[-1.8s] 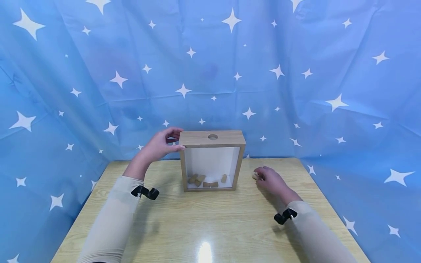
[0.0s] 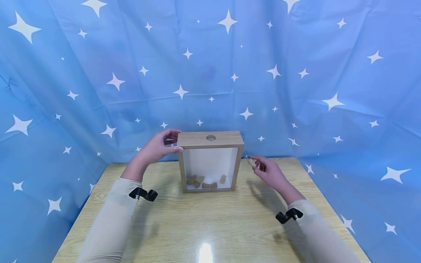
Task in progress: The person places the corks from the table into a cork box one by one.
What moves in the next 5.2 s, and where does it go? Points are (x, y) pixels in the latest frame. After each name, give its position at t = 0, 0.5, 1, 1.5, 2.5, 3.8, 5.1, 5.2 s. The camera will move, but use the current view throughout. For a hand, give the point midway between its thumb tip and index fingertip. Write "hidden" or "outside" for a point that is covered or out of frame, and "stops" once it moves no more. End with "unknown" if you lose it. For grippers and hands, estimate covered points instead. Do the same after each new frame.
tan cork: (251, 162) (255, 150) (255, 141) (252, 134) (226, 130) (212, 136) (210, 179) (210, 179)
right hand: (257, 163) (259, 149) (261, 141) (259, 135) (234, 129) (218, 132) (245, 130) (250, 131)

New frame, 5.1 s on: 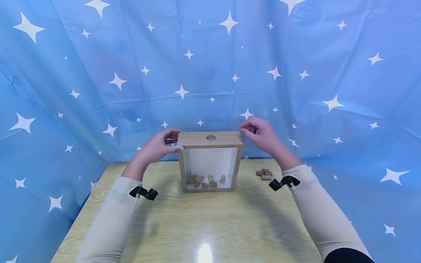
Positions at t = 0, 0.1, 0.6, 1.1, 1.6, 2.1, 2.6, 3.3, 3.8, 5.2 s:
tan cork: (266, 178) (266, 178) (266, 178) (266, 178) (266, 178) (265, 177) (265, 178) (265, 175) (262, 170) (252, 148)
right hand: (245, 130) (251, 132) (267, 147) (270, 165) (268, 176) (270, 178) (270, 181) (270, 178) (269, 173) (256, 147)

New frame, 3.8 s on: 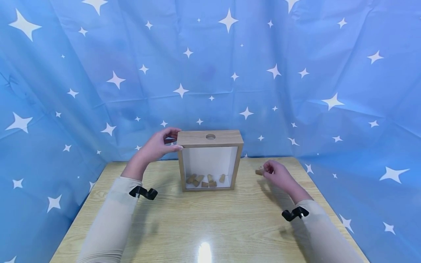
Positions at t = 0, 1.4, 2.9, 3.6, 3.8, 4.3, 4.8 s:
tan cork: (262, 169) (252, 147) (220, 129) (210, 134) (210, 135) hidden hidden
right hand: (269, 172) (256, 146) (228, 125) (216, 131) (215, 132) (216, 134) (221, 132)

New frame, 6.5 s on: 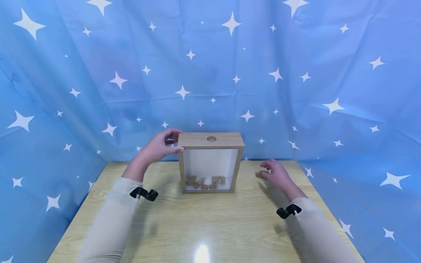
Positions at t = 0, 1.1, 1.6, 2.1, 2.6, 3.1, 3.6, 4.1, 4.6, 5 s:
tan cork: (259, 175) (259, 174) (260, 169) (259, 158) (255, 144) (250, 131) (235, 131) (220, 135) (212, 136) hidden
right hand: (265, 170) (264, 176) (264, 170) (263, 159) (258, 145) (254, 129) (240, 129) (226, 133) (219, 135) (220, 136)

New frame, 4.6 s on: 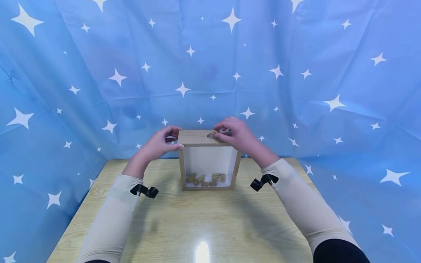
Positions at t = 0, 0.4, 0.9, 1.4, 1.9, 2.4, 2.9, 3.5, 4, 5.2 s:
tan cork: (268, 174) (268, 174) (268, 174) (268, 174) (268, 174) (268, 174) (268, 173) (268, 173) (270, 167) (258, 136)
right hand: (219, 133) (220, 134) (232, 134) (261, 138) (273, 159) (273, 170) (274, 173) (275, 174) (273, 166) (261, 134)

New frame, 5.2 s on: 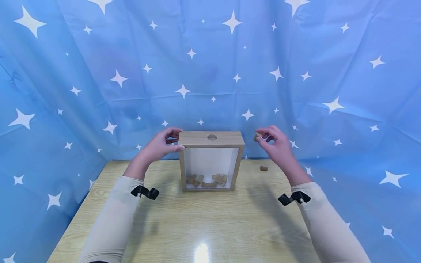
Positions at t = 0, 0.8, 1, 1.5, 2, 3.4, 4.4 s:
tan cork: (258, 137) (234, 130) (228, 131) (216, 132) hidden hidden hidden
right hand: (261, 135) (238, 128) (232, 129) (220, 132) (217, 134) (267, 149) (267, 166)

